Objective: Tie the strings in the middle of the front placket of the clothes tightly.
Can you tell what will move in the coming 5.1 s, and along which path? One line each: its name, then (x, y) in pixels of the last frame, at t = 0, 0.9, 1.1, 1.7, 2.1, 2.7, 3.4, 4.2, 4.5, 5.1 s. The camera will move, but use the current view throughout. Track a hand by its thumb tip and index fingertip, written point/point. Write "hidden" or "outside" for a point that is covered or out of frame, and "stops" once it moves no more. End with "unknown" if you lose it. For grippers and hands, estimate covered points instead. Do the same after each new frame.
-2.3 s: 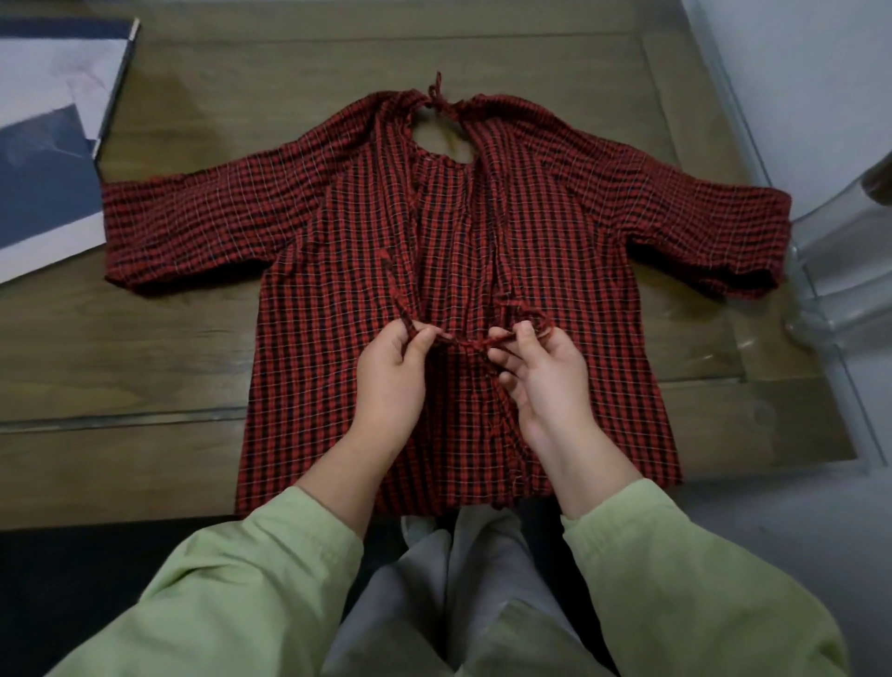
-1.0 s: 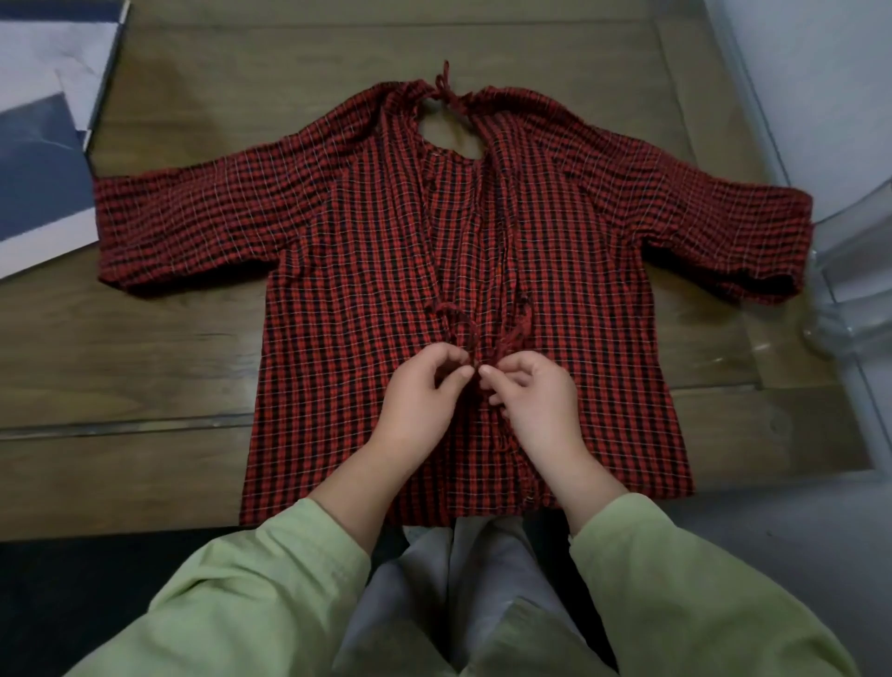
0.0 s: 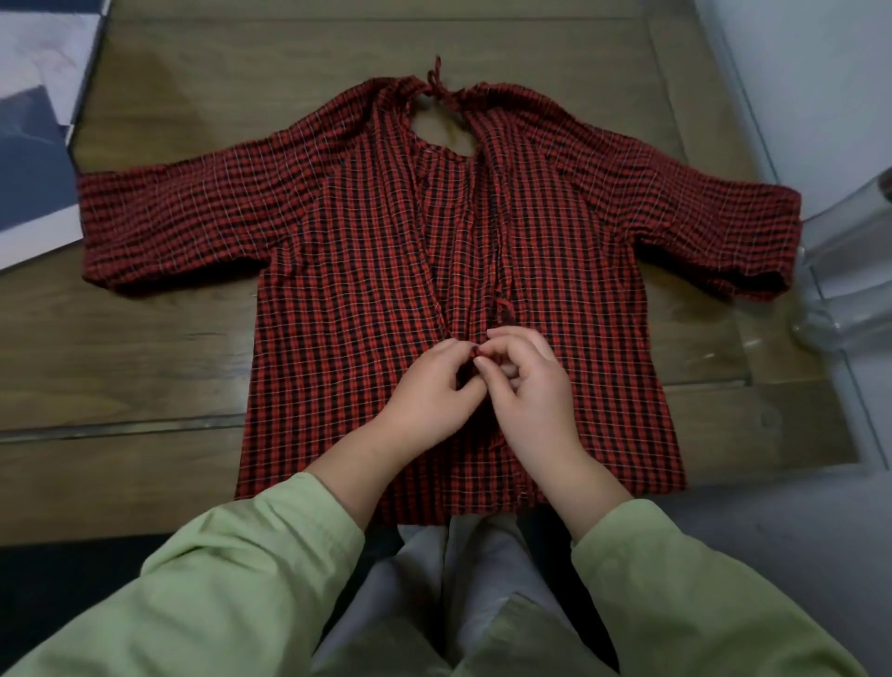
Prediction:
red and black checked smock: (457, 293) (452, 293) (452, 293) (452, 294) (453, 293) (454, 296) (454, 309) (445, 319) (445, 319) (432, 295)
left hand: (487, 370)/(489, 374) (465, 349)/(470, 347) (466, 351)/(460, 337) (465, 368)/(471, 345) (457, 355)/(447, 347) (424, 356)/(417, 357) (413, 375)/(408, 384) (408, 383)/(408, 321) (411, 406)/(411, 344) (166, 285)/(150, 292)
right hand: (479, 359)/(475, 351) (478, 365)/(484, 356) (473, 370)/(476, 363) (474, 371)/(474, 355) (475, 368)/(477, 356) (498, 386)/(500, 382) (491, 409)/(493, 406) (439, 361)/(457, 313) (444, 386)/(460, 337) (333, 296)/(333, 253)

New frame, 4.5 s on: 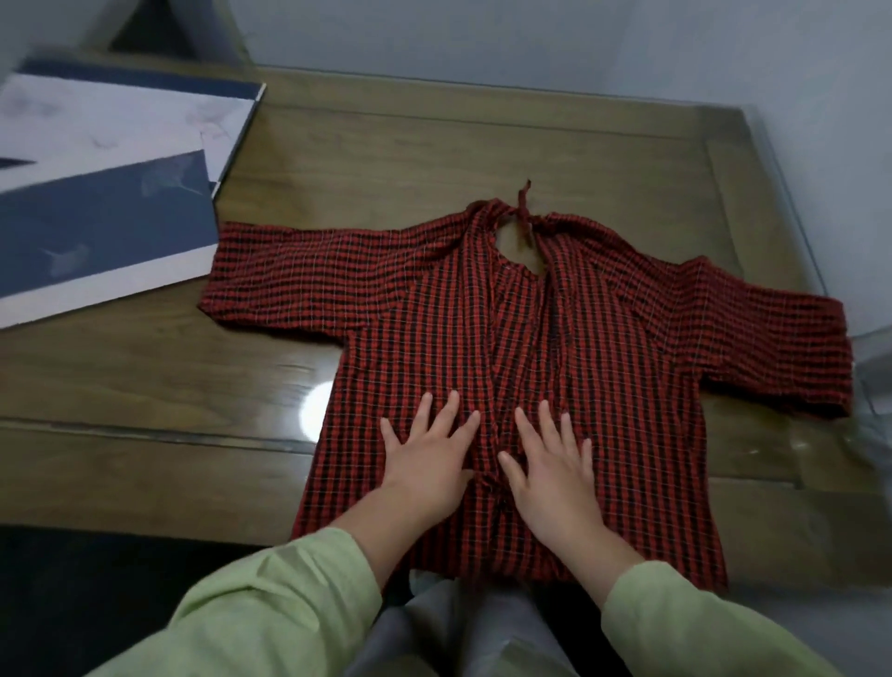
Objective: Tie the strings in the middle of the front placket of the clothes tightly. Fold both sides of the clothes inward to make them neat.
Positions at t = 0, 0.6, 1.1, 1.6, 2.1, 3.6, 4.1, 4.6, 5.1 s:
red and black checked smock: (519, 391) (505, 362) (495, 329) (541, 340) (563, 355) (573, 379) (655, 373) (600, 381) (557, 372)
left hand: (471, 459)/(476, 402) (275, 322)/(258, 324) (291, 212)/(315, 210) (475, 195)/(493, 206) (671, 325)/(700, 317) (646, 373)/(627, 327) (632, 334)/(611, 312) (571, 347)/(545, 310) (624, 350)/(601, 308)
right hand: (504, 446)/(521, 402) (414, 350)/(418, 313) (429, 338)/(424, 313) (543, 357)/(539, 322) (637, 371)/(628, 360) (806, 326)/(775, 346) (760, 279)/(773, 267) (637, 354)/(620, 323) (676, 356)/(673, 323)

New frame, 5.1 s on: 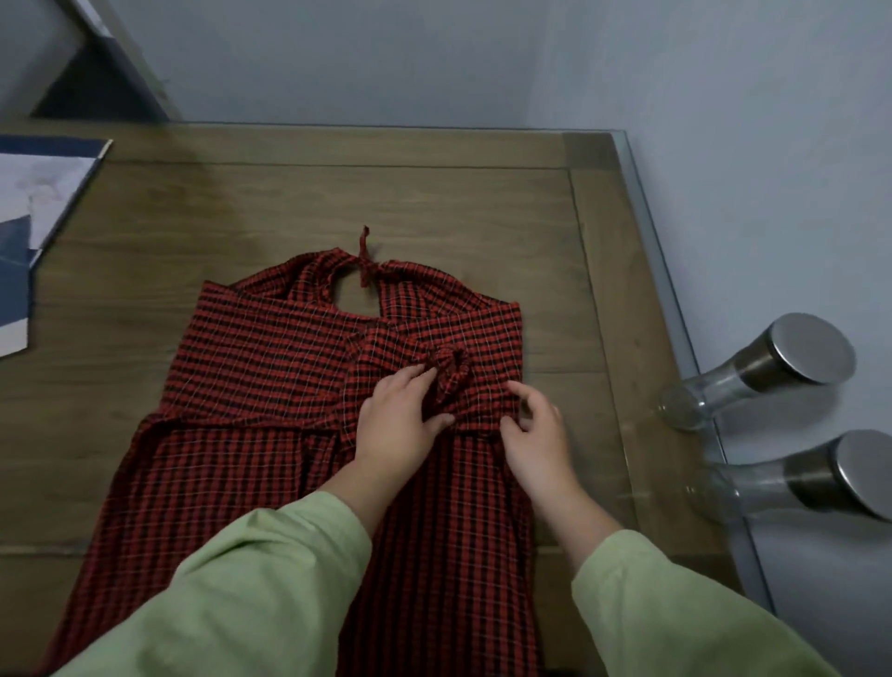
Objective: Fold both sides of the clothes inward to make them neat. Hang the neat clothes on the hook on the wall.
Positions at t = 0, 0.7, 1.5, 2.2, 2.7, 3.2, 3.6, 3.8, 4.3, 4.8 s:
red and black checked smock: (334, 454) (347, 452) (330, 472) (212, 451) (216, 423) (248, 409) (252, 415) (247, 415) (186, 400) (93, 508)
left hand: (450, 409)/(431, 362) (221, 396)/(189, 376) (495, 439)/(441, 368) (188, 418)/(222, 356) (142, 405)/(158, 371) (198, 333)/(186, 311) (199, 332)/(194, 312) (200, 336)/(208, 326) (120, 297)/(143, 280) (5, 292)/(2, 261)
right hand: (497, 415)/(495, 377) (477, 383)/(478, 353) (462, 371)/(468, 305) (199, 323)/(219, 245) (151, 357)/(174, 292) (328, 275)/(322, 252) (329, 293)/(349, 268) (322, 285)/(347, 255) (280, 223)/(307, 191) (270, 144)/(273, 7)

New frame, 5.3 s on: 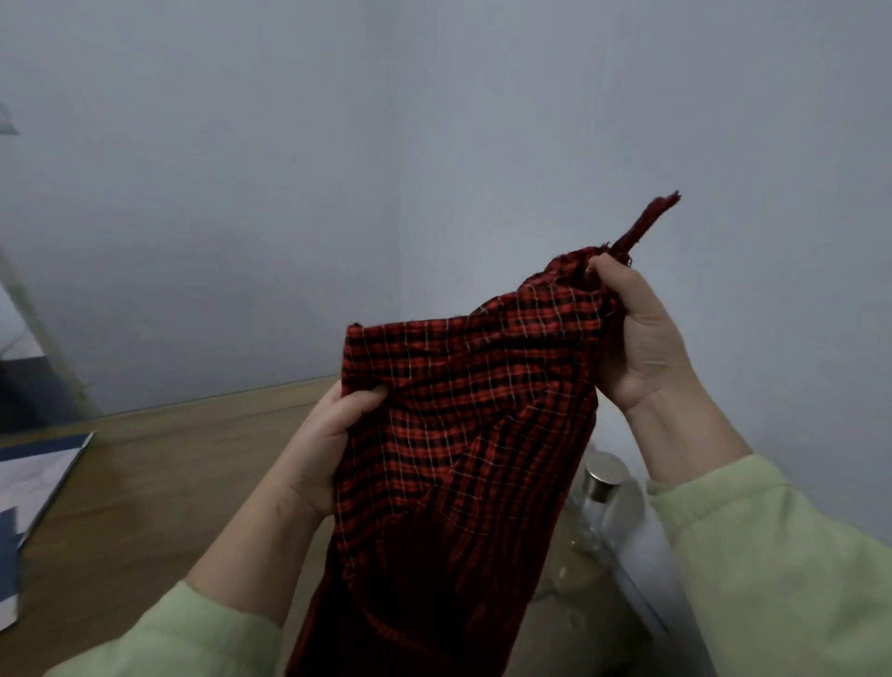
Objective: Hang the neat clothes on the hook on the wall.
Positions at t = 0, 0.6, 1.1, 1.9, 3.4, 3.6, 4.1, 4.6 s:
red and black checked smock: (453, 496) (604, 526) outside outside outside outside outside outside
left hand: (403, 395)/(406, 376) (559, 318)/(576, 298) outside outside outside outside outside outside
right hand: (589, 257)/(572, 267) outside unknown

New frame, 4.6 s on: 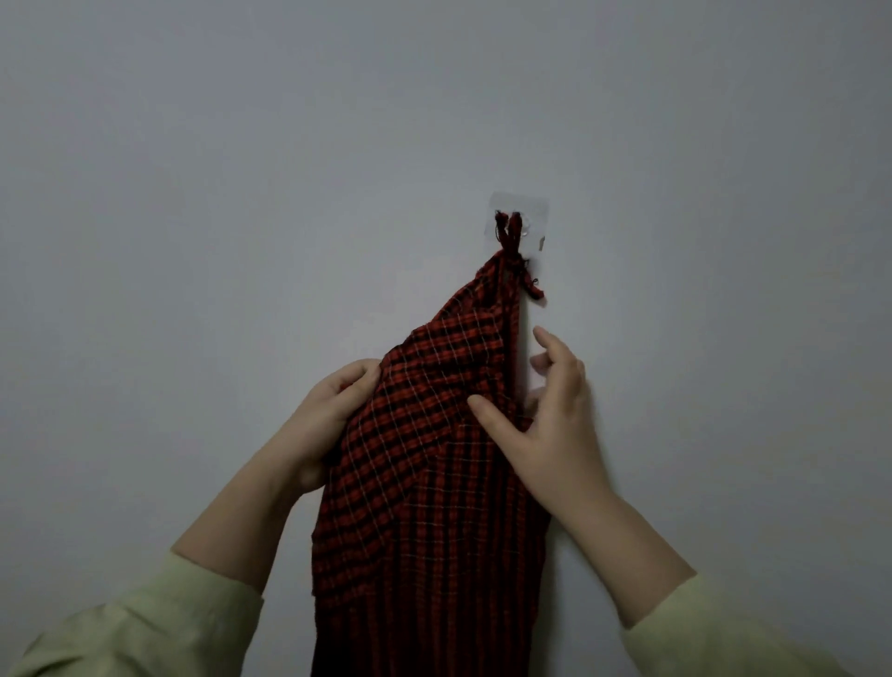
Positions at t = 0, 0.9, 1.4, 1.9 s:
red and black checked smock: (432, 503) (465, 532) (465, 542) (459, 555)
left hand: (387, 368)/(410, 381) (367, 407)/(370, 384) (413, 453)/(374, 407) (362, 483)/(350, 432)
right hand: (473, 400)/(532, 329) (492, 441)/(514, 421) (498, 476)/(529, 416) (458, 489)/(453, 451)

